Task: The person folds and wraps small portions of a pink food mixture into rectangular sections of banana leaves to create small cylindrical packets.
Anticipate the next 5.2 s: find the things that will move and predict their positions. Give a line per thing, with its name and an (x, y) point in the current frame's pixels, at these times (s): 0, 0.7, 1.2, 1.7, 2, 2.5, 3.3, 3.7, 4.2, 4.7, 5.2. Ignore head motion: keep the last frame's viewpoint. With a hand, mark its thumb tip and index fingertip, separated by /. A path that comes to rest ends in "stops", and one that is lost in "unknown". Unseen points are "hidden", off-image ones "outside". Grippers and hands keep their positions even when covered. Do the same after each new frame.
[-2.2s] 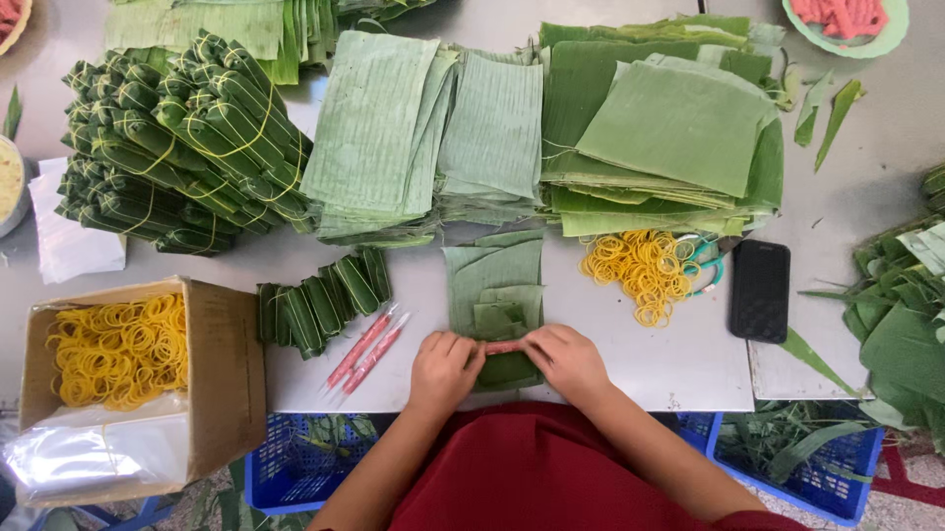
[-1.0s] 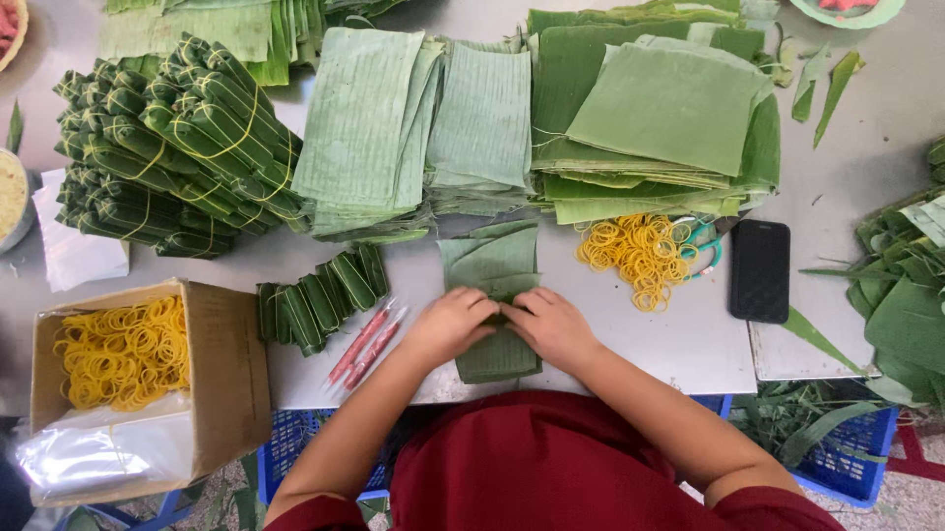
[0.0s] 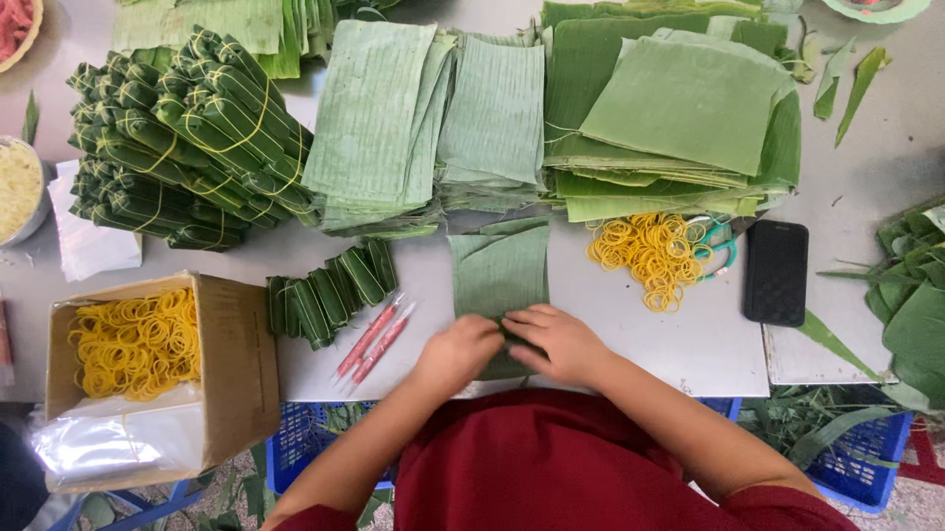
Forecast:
banana leaf wrap: (502, 330) (506, 311) (495, 284) (497, 293) (500, 299) (524, 314) (551, 334) (563, 325) (550, 316) (526, 315) (525, 293)
left hand: (492, 351)/(497, 340) (495, 320)/(491, 306) (493, 292)/(487, 275) (501, 294)/(496, 267) (520, 301)/(511, 286) (516, 354)/(519, 275) (529, 333)/(553, 305) (557, 360)/(565, 291) (565, 352)/(538, 278) (537, 358)/(519, 274) (517, 329)/(527, 257)
right hand: (517, 352)/(512, 325) (511, 326)/(513, 306) (511, 299)/(502, 280) (523, 293)/(520, 257) (519, 316)/(519, 277) (529, 347)/(526, 296) (535, 342)/(535, 323) (570, 303)/(556, 299) (607, 232)/(616, 227) (620, 235)/(625, 231) (555, 287)/(552, 280)

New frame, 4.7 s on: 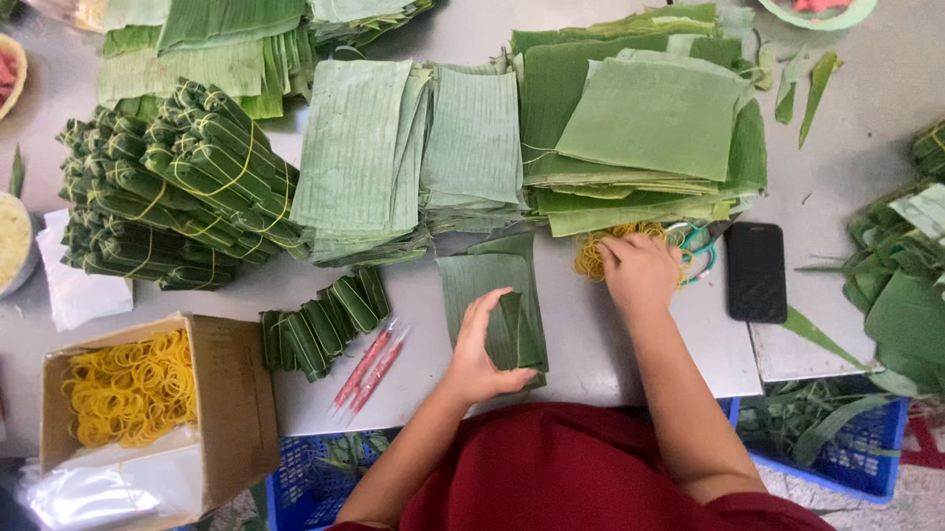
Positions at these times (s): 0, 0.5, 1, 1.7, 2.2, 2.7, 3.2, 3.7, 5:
banana leaf wrap: (515, 332) (513, 310) (488, 309) (482, 339) (457, 377) hidden hidden hidden hidden
bunch of banana leaf packets: (323, 322) (323, 322) (323, 322) (323, 322) (323, 322) (328, 315) (321, 311) (380, 323) (483, 322)
left hand: (530, 373)/(506, 292) (506, 347)/(513, 275) (495, 345)/(479, 269) (517, 363)/(455, 301) (451, 433)/(455, 328) (310, 337)/(258, 308) (297, 297)/(267, 298) (426, 370)/(305, 308) (484, 377)/(450, 285)
right hand: (603, 248)/(608, 243) (542, 302)/(539, 296) (514, 361)/(513, 361) (516, 347)/(490, 317) (480, 336)/(471, 350) (360, 306)/(380, 264) (318, 303)/(333, 274) (419, 373)/(378, 267) (493, 369)/(475, 283)

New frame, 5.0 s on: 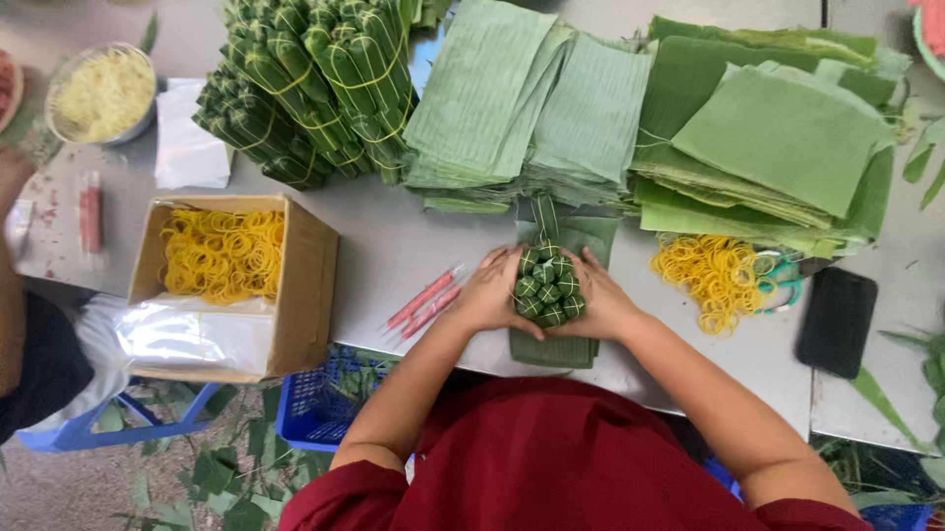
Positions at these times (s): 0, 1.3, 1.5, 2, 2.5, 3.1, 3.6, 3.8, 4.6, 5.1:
bunch of banana leaf packets: (548, 286) (422, 382) (425, 381) (425, 383) (424, 383) (429, 377) (437, 390) (410, 378) (431, 367) (416, 367)
left hand: (537, 337)/(528, 242) (457, 397)/(376, 379) (456, 402)/(379, 379) (458, 403)/(381, 378) (458, 402)/(377, 378) (458, 400)/(374, 375) (462, 392)/(393, 348) (453, 392)/(414, 345) (465, 382)/(394, 357) (462, 385)/(382, 374)
right hand: (545, 333)/(550, 247) (675, 260)/(682, 260) (725, 264)/(732, 262) (742, 263)/(756, 266) (721, 272)/(728, 271) (558, 279)/(553, 268) (381, 360)/(380, 356) (387, 363)/(388, 352) (398, 343)/(394, 342) (467, 363)/(442, 353)

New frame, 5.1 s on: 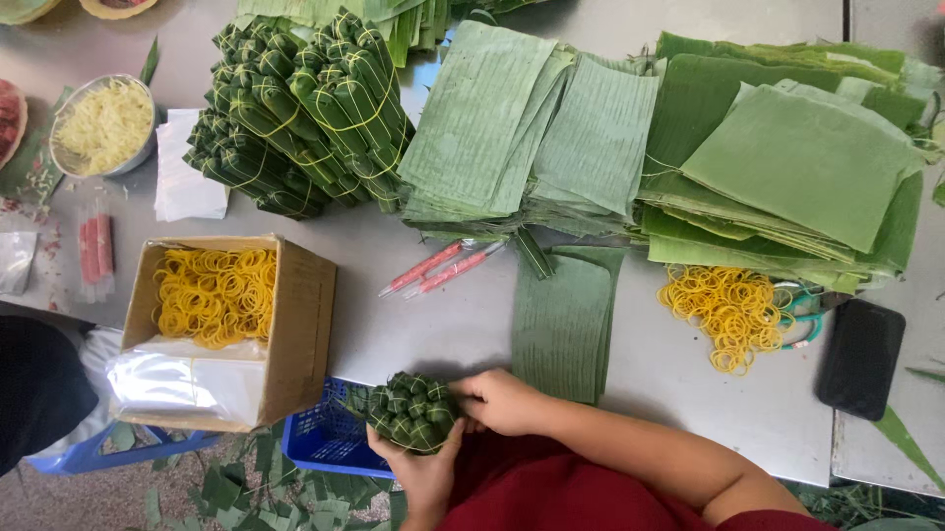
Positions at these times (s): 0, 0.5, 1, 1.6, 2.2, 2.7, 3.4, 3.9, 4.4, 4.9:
bunch of banana leaf packets: (411, 412) (404, 360) (214, 261) (159, 102) (182, 93) stops
small banana leaf packet: (533, 252) (533, 252) (533, 252) (533, 252) (533, 252) (522, 240) (352, 278) stops
bunch of light green banana leaf pieces: (800, 162) (800, 162) (800, 162) (800, 162) (800, 162) (826, 153) (592, 267) (617, 288) (611, 285) (341, 278)
left hand: (460, 424)/(378, 413) (464, 400)/(370, 376) (230, 289)/(150, 278) (195, 123)/(106, 100) (226, 160)/(123, 123) (531, 258)/(543, 244) (551, 276)/(559, 257) (565, 300)/(581, 285) (570, 294)/(596, 282) (342, 275)/(344, 244)
right hand: (465, 404)/(440, 392) (457, 397)/(438, 357) (537, 373)/(521, 359) (570, 365)/(558, 351) (720, 195)/(750, 168) (744, 180)/(749, 168) (585, 358)/(567, 332) (652, 319)/(642, 304) (640, 310)/(647, 297) (821, 171)/(868, 155)

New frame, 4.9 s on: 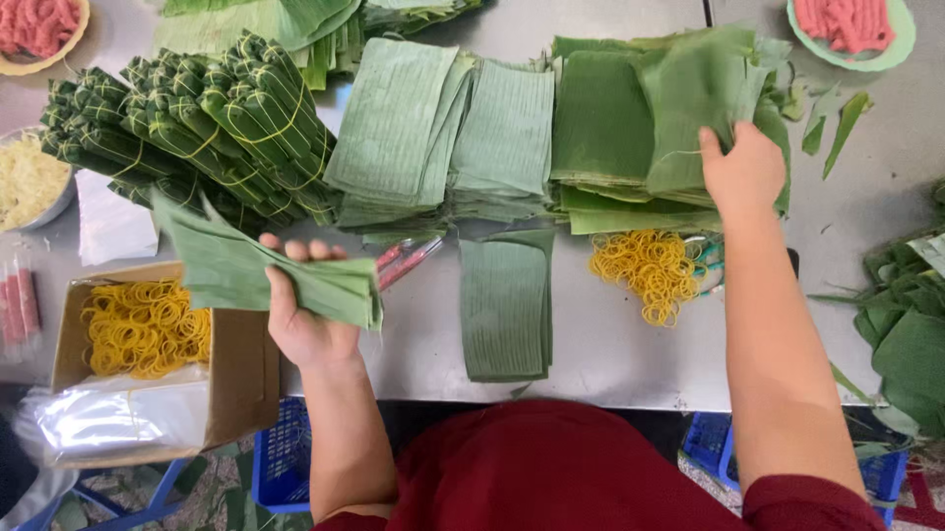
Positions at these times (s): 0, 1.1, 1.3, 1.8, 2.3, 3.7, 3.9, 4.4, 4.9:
pink meat stick in plastic: (406, 264) (406, 264) (405, 265) (477, 316) (498, 324) hidden hidden hidden hidden
bunch of light green banana leaf pieces: (273, 270) (513, 319) (511, 277) (505, 291) (505, 291) (503, 314) stops
banana leaf wrap: (505, 308) (505, 308) (505, 308) (505, 308) (505, 308) (514, 264) (517, 260) stops
left hand: (277, 273)/(277, 245) (512, 333)/(509, 322) (412, 282)/(405, 261) (468, 310)/(476, 304) (478, 317)/(468, 324) (493, 379)/(500, 363) (491, 376)/(495, 359) (488, 372)/(496, 355) (491, 362)/(498, 351)
right hand: (696, 141)/(730, 125) (519, 324)/(512, 312) (510, 323)/(494, 306) (512, 329)/(504, 332) (518, 327)/(528, 330) (516, 336)/(509, 314) (527, 374)/(513, 322) stops

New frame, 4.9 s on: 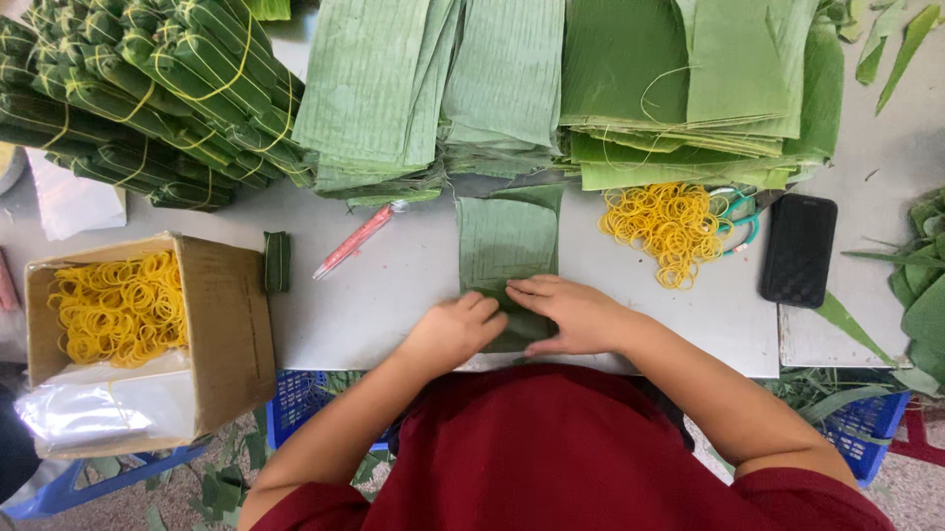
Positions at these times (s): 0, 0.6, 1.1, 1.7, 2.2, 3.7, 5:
banana leaf wrap: (508, 271) (502, 270) (496, 284) (489, 281) (504, 285) outside (682, 406)
left hand: (489, 337)/(496, 324) (504, 277)/(499, 272) (500, 296)/(499, 283) (493, 267)/(494, 251) (490, 258)/(488, 229) (527, 323)/(520, 257) (550, 366)/(547, 272)
right hand: (532, 350)/(512, 291) (518, 317)/(511, 289) (514, 304)/(513, 280) (506, 278)/(503, 259) (517, 271)/(501, 243) (529, 322)/(525, 274) (697, 277)/(709, 264)

